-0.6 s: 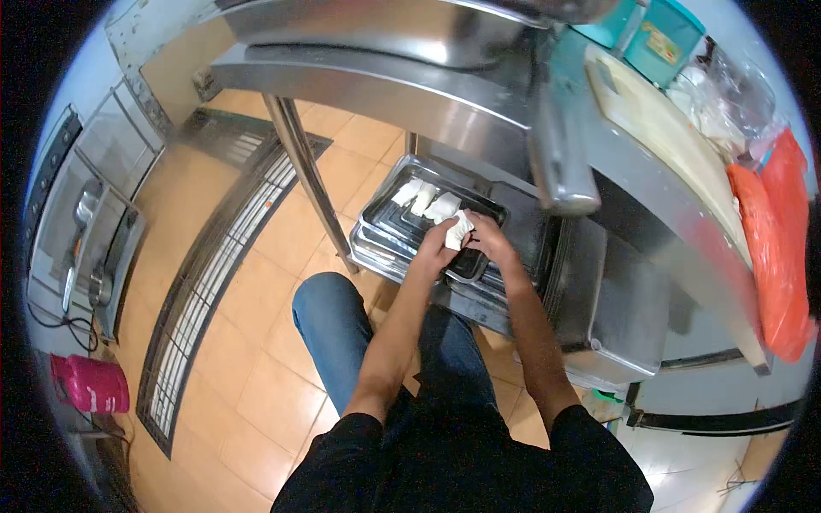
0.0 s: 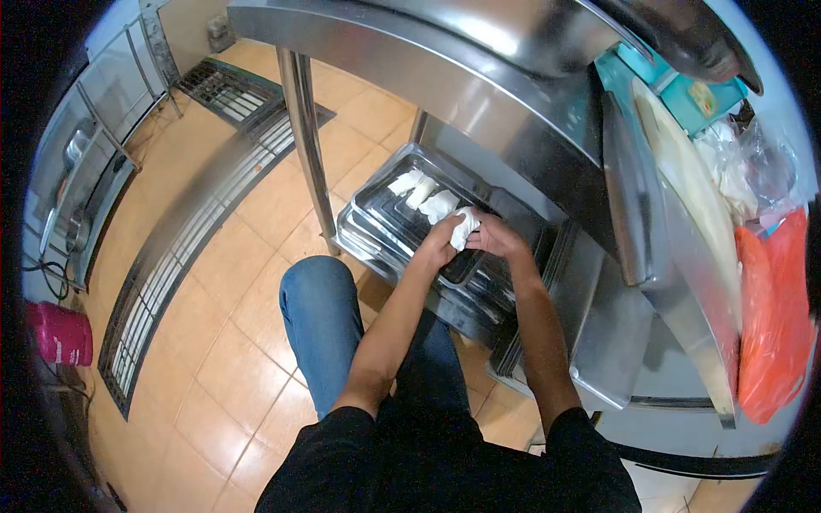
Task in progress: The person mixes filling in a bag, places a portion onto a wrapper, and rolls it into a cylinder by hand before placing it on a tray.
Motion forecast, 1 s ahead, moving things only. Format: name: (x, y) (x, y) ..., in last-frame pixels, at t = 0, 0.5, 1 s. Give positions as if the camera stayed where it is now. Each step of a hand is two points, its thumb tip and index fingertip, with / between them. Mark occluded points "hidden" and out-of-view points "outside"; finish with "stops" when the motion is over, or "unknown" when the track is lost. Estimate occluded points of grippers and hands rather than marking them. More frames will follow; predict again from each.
left hand: (462, 211)/(475, 210) (449, 197)/(458, 197) (455, 224)/(461, 219)

